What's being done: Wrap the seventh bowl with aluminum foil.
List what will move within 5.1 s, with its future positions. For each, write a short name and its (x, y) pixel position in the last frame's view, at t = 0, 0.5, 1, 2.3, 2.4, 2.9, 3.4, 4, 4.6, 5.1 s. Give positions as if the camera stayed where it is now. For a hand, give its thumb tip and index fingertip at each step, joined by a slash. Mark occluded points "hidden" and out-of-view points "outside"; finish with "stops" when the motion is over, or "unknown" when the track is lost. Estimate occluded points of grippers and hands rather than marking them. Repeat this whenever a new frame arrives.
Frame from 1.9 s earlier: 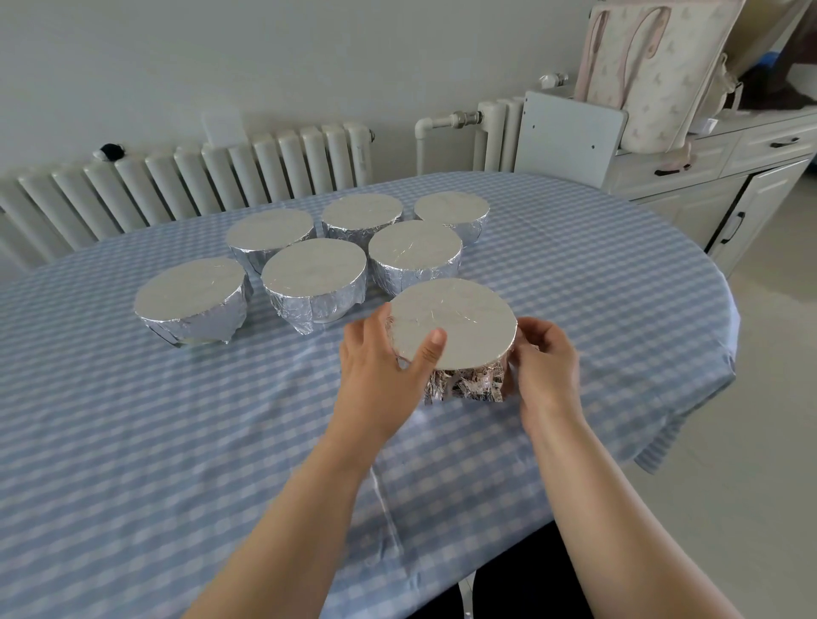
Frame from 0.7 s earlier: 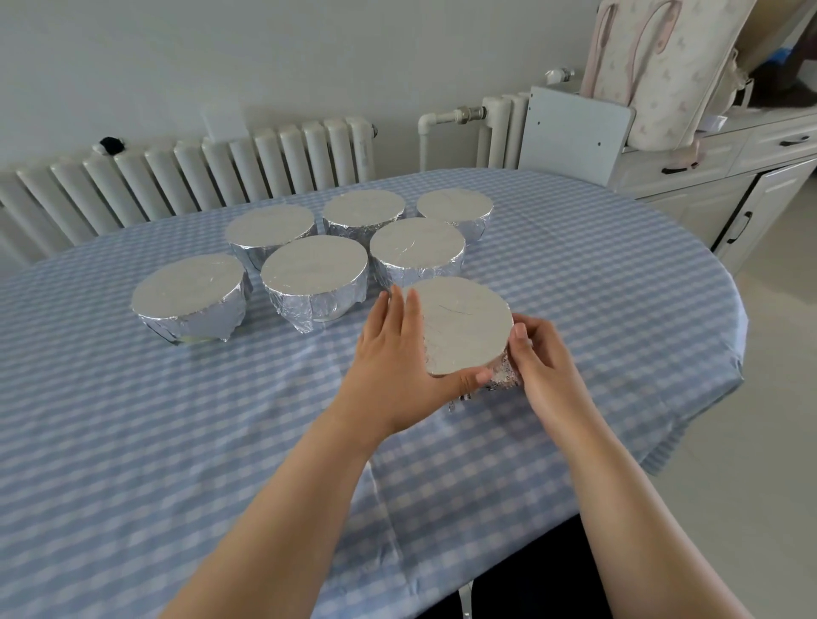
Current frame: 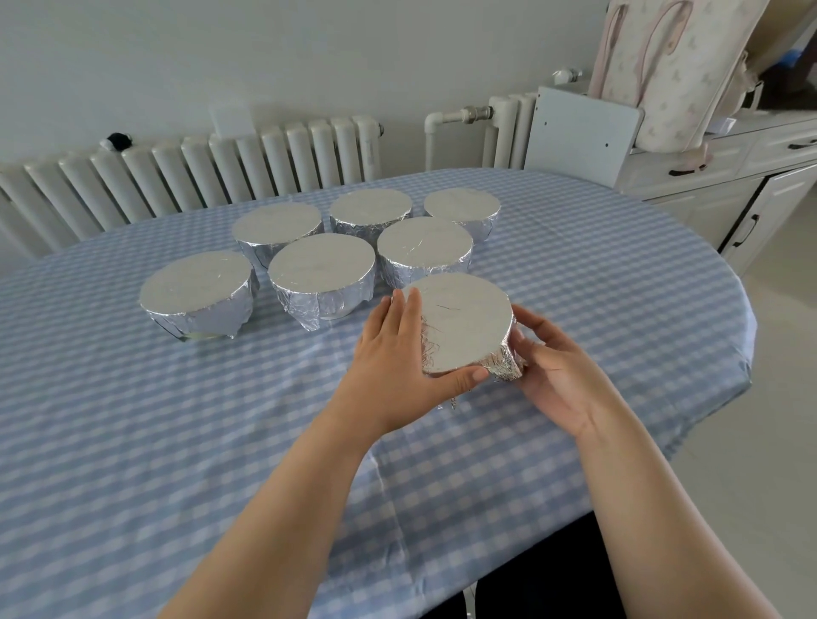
left hand: (484, 371)/(411, 283) (490, 374)/(417, 281) (491, 375)/(420, 279) (485, 370)/(418, 280) (485, 369)/(418, 280) (486, 371)/(422, 278) (486, 369)/(420, 281) (479, 337)/(418, 276) (479, 364)/(408, 298) (480, 364)/(405, 302)
right hand: (507, 336)/(497, 311) (516, 336)/(492, 314) (515, 319)/(500, 323) (505, 311)/(503, 323) (506, 310)/(501, 324) (506, 323)/(510, 319) (532, 320)/(495, 323) (502, 325)/(493, 333) (518, 324)/(503, 339) (516, 325)/(500, 338)

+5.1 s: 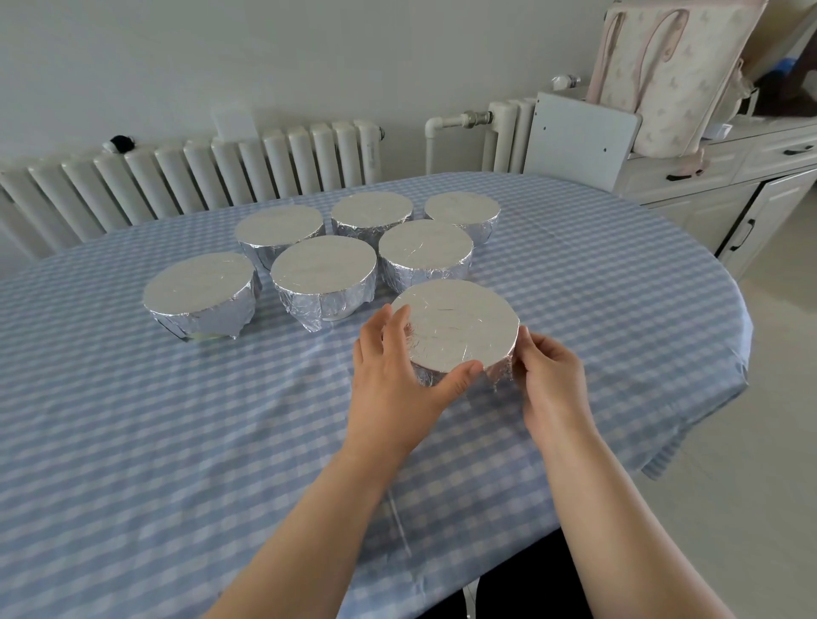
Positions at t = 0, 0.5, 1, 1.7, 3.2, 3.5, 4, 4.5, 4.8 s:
left hand: (481, 365)/(406, 304) (480, 367)/(413, 309) (477, 365)/(411, 312) (477, 370)/(412, 314) (460, 357)/(412, 311) (476, 368)/(405, 308) stops
right hand: (515, 327)/(500, 339) (505, 340)/(505, 330) (534, 329)/(512, 330) (481, 368)/(501, 345) (532, 315)/(513, 337) (521, 328)/(519, 339) (526, 327)/(517, 331) (513, 336)/(510, 325) (515, 348)/(510, 326)

